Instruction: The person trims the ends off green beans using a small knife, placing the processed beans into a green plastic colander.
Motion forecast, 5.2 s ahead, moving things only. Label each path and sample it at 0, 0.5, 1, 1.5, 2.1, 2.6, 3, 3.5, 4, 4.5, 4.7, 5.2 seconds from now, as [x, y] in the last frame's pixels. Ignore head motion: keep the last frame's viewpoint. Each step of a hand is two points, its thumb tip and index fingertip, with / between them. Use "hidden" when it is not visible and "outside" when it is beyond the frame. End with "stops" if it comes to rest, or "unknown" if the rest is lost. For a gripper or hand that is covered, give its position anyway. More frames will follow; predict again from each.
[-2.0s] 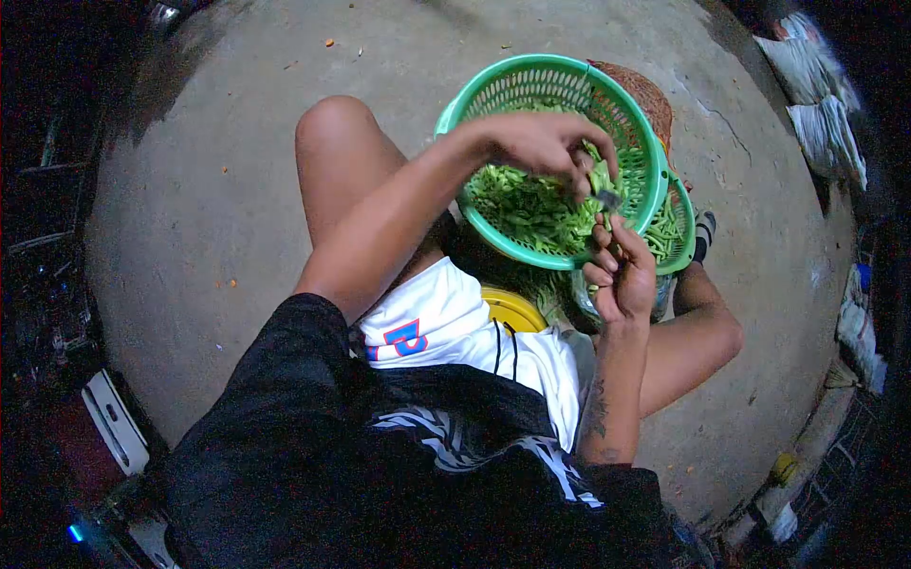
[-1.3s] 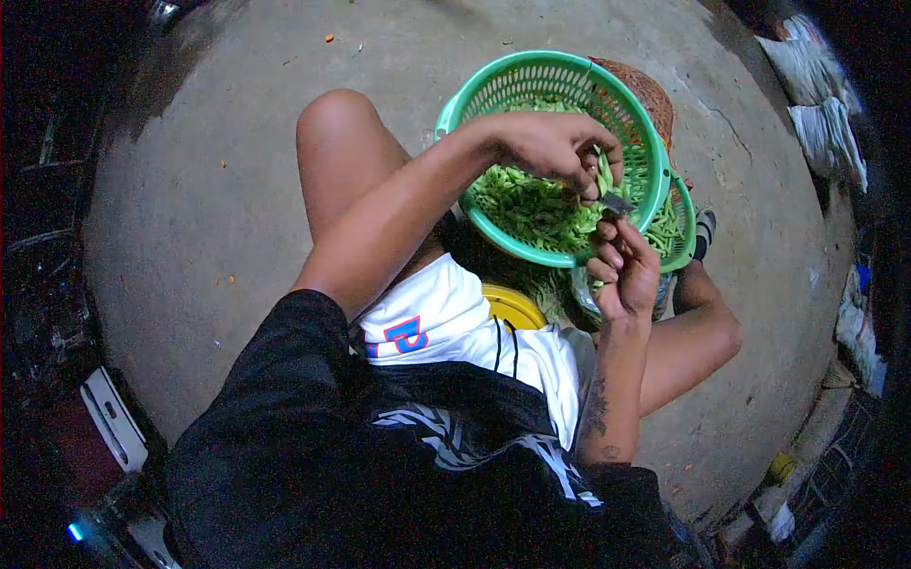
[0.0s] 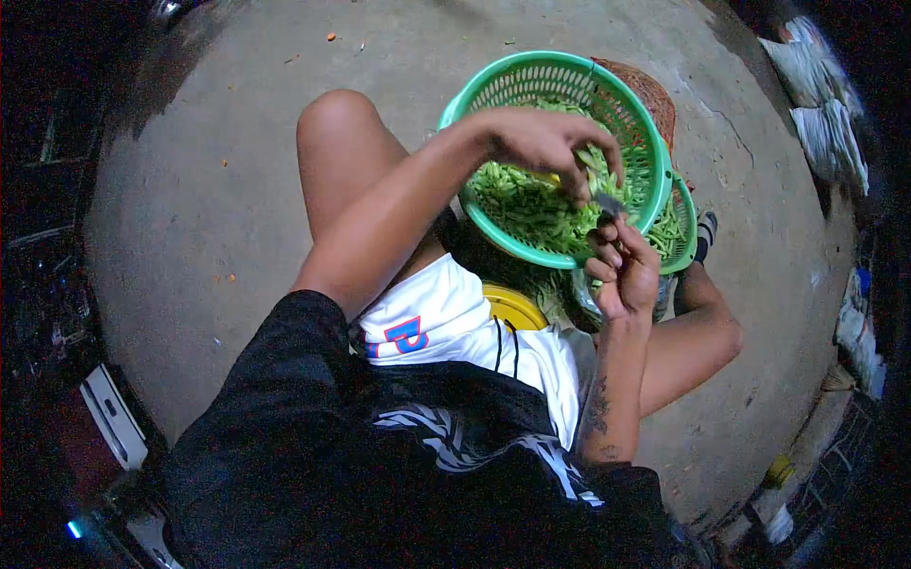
small yellow-handled knife: [604, 201] [602, 188] [593, 193] [597, 159] [606, 186] [597, 167] [596, 159] [604, 209] [596, 175] [595, 150] [591, 152] [613, 207]
small bunch of green beans: [611, 232] [605, 224] [594, 249] [601, 216] [609, 222] [614, 219] [616, 221] [613, 222] [613, 217] [605, 231] [592, 237] [627, 209]
left hand: [584, 201]/[616, 185] [582, 195]/[611, 182] [575, 191]/[602, 179] [582, 167]/[596, 149] [586, 188]/[608, 172] [580, 174]/[602, 161] [576, 165]/[597, 153] [592, 201]/[612, 187] [580, 182]/[608, 174] [592, 160]/[609, 147] [588, 159]/[605, 143] [609, 215]/[632, 197]
right hand: [624, 219]/[615, 213] [621, 218]/[613, 211] [611, 209]/[590, 197] [615, 219]/[596, 222] [622, 226]/[610, 225] [627, 228]/[614, 227] [627, 230]/[614, 225] [620, 220]/[606, 212] [620, 219]/[609, 212] [621, 220]/[612, 196] [620, 213]/[607, 185] [657, 202]/[635, 173]

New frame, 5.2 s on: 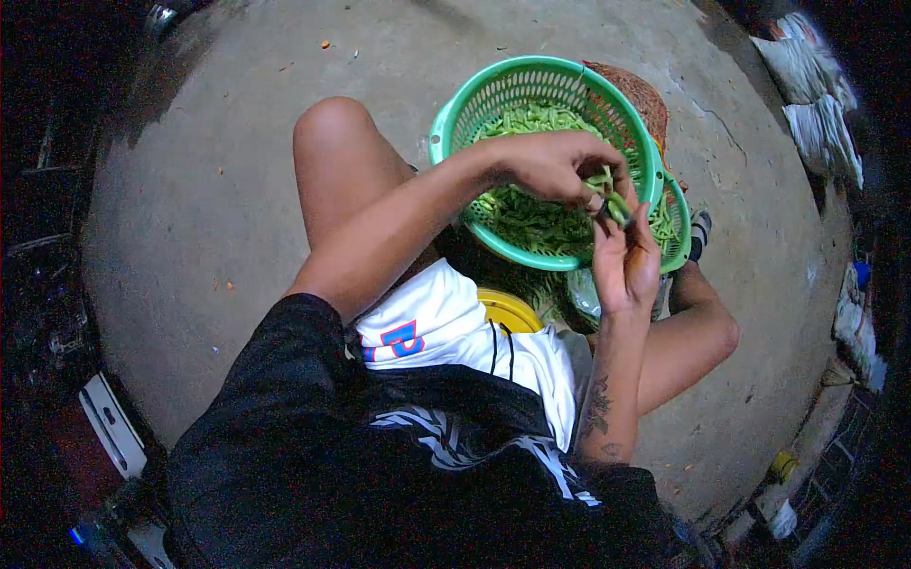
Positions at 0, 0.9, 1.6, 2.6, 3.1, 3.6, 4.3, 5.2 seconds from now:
small yellow-handled knife: [604, 209] [584, 155] [598, 184] [593, 189] [595, 177] [593, 170] [656, 161] [586, 140]
left hand: [599, 217]/[622, 199] [581, 160]/[590, 147] [581, 182]/[602, 167] [585, 192]/[602, 176] [579, 182]/[593, 169] [583, 176]/[589, 162] [613, 152]/[644, 148] [545, 138]/[581, 126]
right hand: [647, 203]/[625, 175] [620, 228]/[604, 226] [617, 223]/[601, 220] [616, 221]/[603, 219] [617, 213]/[605, 215] [712, 390]/[713, 379] [554, 455]/[537, 450] [630, 186]/[630, 183]

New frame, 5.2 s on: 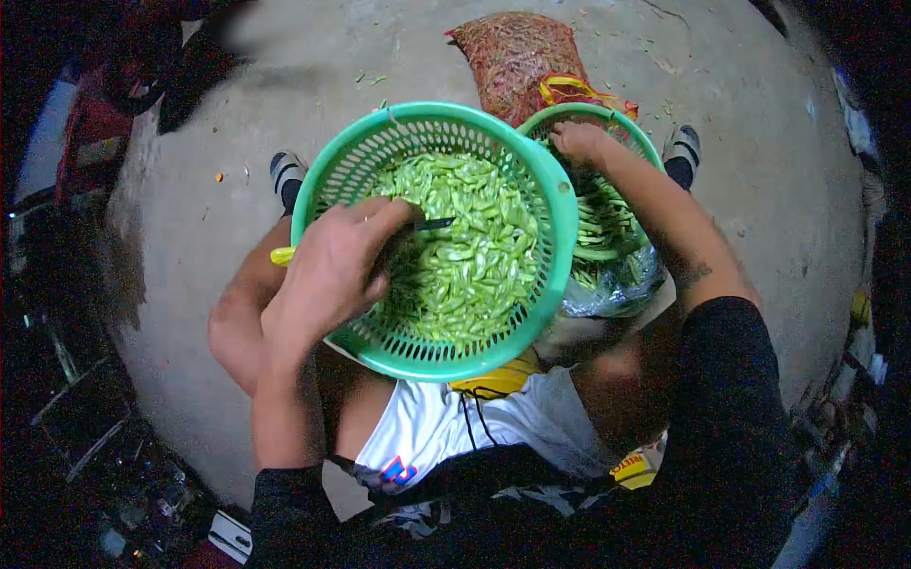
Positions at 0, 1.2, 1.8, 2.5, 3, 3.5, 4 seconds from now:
small yellow-handled knife: [424, 225] [438, 234] [437, 226] [439, 205] [365, 208] [375, 222] [414, 214]
large handful of green beans: hidden [618, 137] [650, 142] [658, 175] [573, 286] [535, 351] [551, 362]
left hand: [376, 264]/[403, 219] [400, 267]/[426, 226] [399, 255]/[429, 208] [428, 230]/[422, 190] [438, 257]/[443, 220] [428, 263]/[430, 246] [409, 241]/[418, 209]
right hand: [558, 145]/[558, 138] [603, 150]/[605, 120] [635, 153]/[639, 155] [646, 143]/[640, 154] [600, 204]/[570, 220] [512, 298]/[492, 290] [545, 303]/[534, 317]

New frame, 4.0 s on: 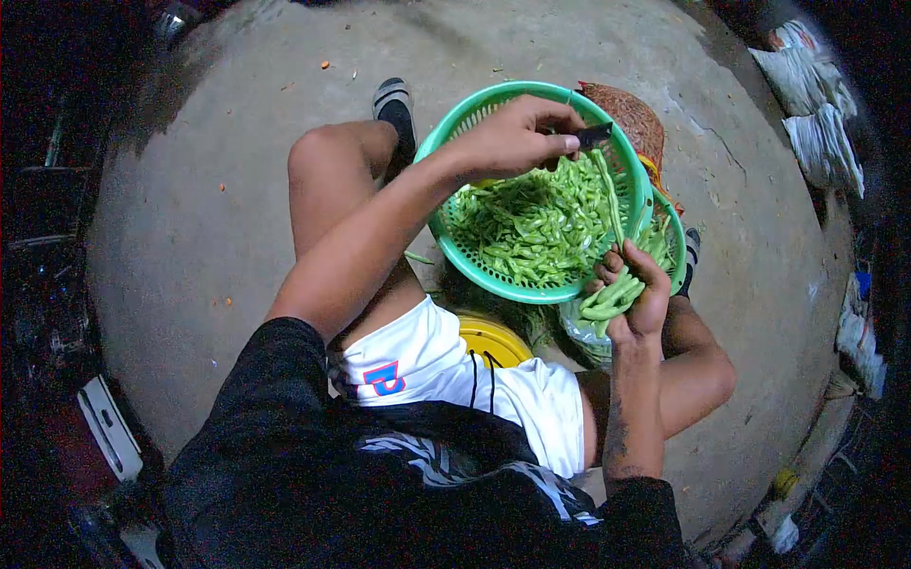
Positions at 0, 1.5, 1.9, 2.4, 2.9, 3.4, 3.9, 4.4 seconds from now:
small yellow-handled knife: [587, 137] [601, 183] [601, 198] [586, 195] [585, 176] [600, 220] [609, 236] [597, 189]
large handful of green beans: [616, 293] [623, 313] [615, 311] [615, 313] [616, 311] [613, 309] [609, 305] [608, 300]
left hand: [577, 148]/[584, 138] [595, 187]/[607, 174] [596, 203]/[611, 189] [582, 200]/[603, 188] [574, 189]/[594, 176] [578, 223]/[606, 201] [587, 239]/[615, 224] [583, 201]/[610, 184]
right hand: [633, 240]/[620, 249] [639, 262]/[627, 266] [630, 259]/[617, 265] [631, 260]/[622, 271] [632, 259]/[618, 265] [628, 258]/[615, 261] [625, 252]/[614, 254] [630, 246]/[621, 252]

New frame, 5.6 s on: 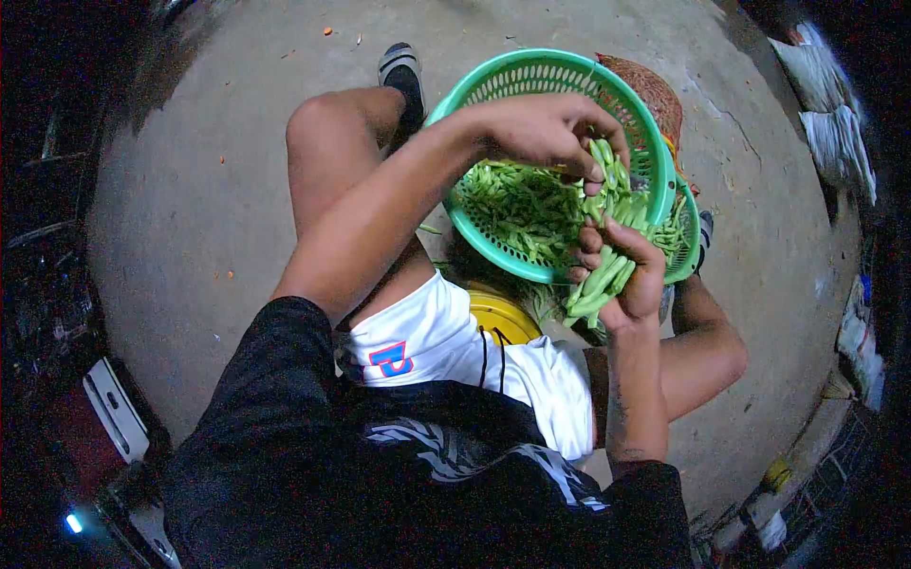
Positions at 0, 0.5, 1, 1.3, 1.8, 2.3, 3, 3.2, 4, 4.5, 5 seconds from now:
small yellow-handled knife: hidden [596, 153] [587, 142] [594, 169] [598, 172] [612, 212] [604, 199] [603, 187] [609, 181] [603, 165] [606, 173]
left hand: [599, 184]/[625, 172] [599, 154]/[613, 143] [562, 151]/[587, 140] [574, 176]/[602, 164] [573, 176]/[603, 155] [580, 197]/[612, 188] [582, 196]/[617, 191] [586, 189]/[620, 178] [581, 176]/[612, 165] [579, 165]/[608, 151] [583, 169]/[612, 154]
right hand: [615, 220]/[593, 217] [629, 218]/[609, 216] [628, 231]/[618, 237] [629, 236]/[621, 241] [627, 227]/[617, 231] [625, 225]/[616, 227] [604, 231]/[588, 215] [601, 231]/[584, 209] [620, 220]/[609, 207] [617, 228]/[609, 218] [629, 235]/[622, 227]

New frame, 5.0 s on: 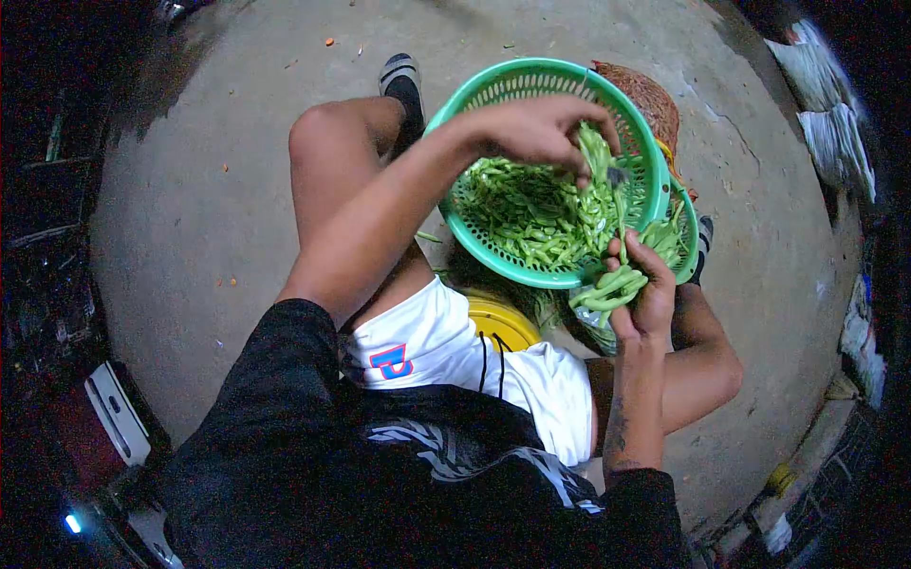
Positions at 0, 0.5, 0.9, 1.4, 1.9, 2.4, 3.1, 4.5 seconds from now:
small yellow-handled knife: [611, 175] [600, 174] [594, 170] [579, 162] [603, 198] [599, 180] [609, 219] [612, 198]
left hand: [589, 171]/[617, 156] [582, 182]/[605, 167] [584, 180]/[605, 168] [583, 172]/[604, 158] [595, 211]/[619, 198] [592, 190]/[615, 176] [591, 220]/[615, 210] [591, 194]/[613, 178]

